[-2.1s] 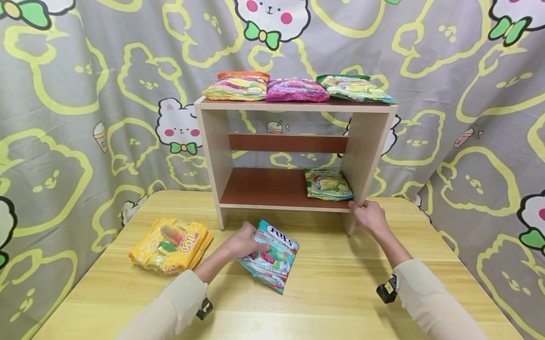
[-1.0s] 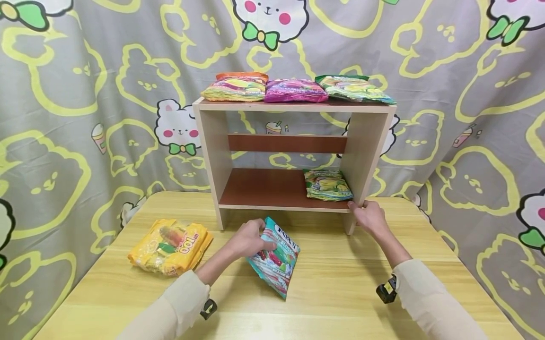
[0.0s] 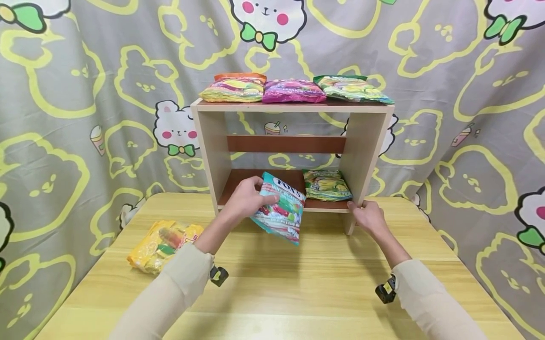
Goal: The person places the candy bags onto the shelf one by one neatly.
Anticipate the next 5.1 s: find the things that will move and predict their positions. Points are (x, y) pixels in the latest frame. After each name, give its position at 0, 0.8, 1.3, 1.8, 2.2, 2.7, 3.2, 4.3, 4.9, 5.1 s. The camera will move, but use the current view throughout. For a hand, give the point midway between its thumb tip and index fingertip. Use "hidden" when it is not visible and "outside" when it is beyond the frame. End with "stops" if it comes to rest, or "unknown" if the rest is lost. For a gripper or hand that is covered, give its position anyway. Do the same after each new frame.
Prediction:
teal Fox's candy bag: (279, 207) (279, 195) (282, 192) (282, 192) (282, 193) (284, 192) (281, 192) (284, 184) stops
left hand: (273, 194) (267, 184) (270, 186) (272, 191) (269, 194) (275, 186) (292, 206) (297, 202) stops

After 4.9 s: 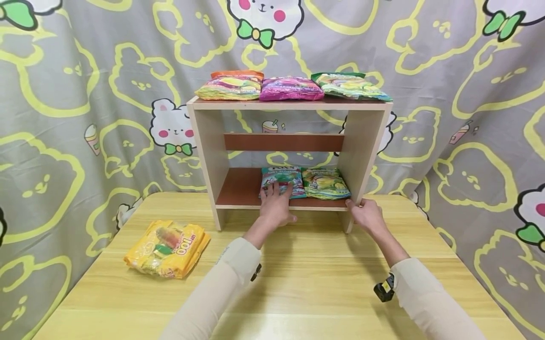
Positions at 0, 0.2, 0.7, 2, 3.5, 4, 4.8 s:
yellow gummy candy bag: (168, 248) (168, 248) (168, 248) (168, 248) hidden (172, 251) (196, 257)
left hand: (296, 201) (296, 202) (296, 201) (280, 187) unknown

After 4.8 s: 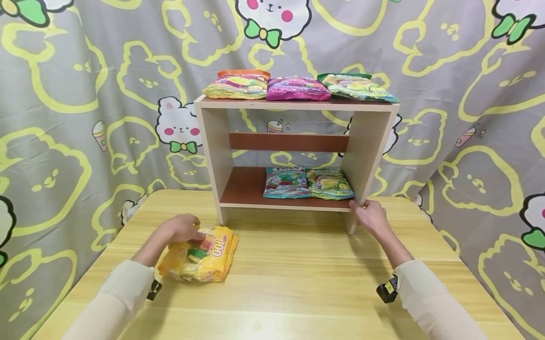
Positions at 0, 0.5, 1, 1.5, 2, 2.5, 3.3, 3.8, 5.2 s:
yellow gummy candy bag: (199, 254) (225, 255) (252, 253) (253, 253) (253, 254) (254, 254) (265, 257) (266, 257) (270, 254)
left hand: (199, 231) (224, 235) (248, 234) (248, 232) (257, 235) (255, 236) (254, 252) (254, 253) (261, 244)

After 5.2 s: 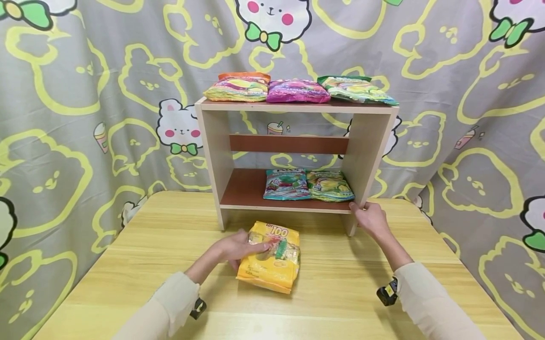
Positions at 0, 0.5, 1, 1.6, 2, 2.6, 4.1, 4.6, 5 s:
yellow gummy candy bag: (270, 256) (271, 256) (272, 254) (273, 253) (272, 251) (273, 237) (251, 175) stops
left hand: (261, 246) (257, 237) (262, 249) (263, 242) (265, 238) (265, 223) (244, 161) (243, 163) (240, 154)

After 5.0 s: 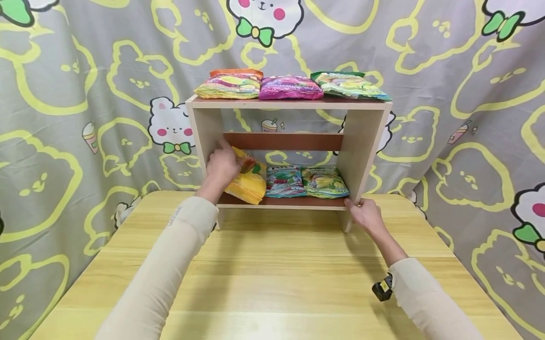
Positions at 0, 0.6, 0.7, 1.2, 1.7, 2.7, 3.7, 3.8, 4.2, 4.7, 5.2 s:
left hand: (234, 152) (241, 162) (243, 165) (253, 175) (259, 184) (257, 178) (259, 183) (259, 183) (258, 183) (232, 176) (206, 191)

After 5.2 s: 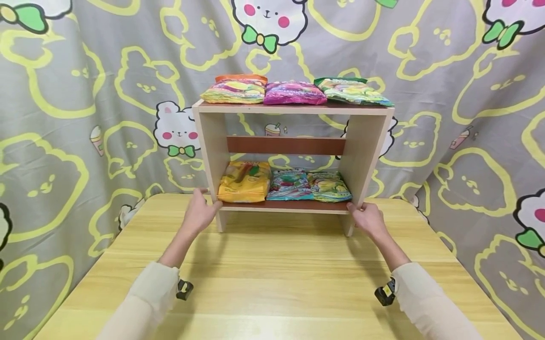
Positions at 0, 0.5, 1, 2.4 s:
left hand: (210, 194) (220, 202) stops

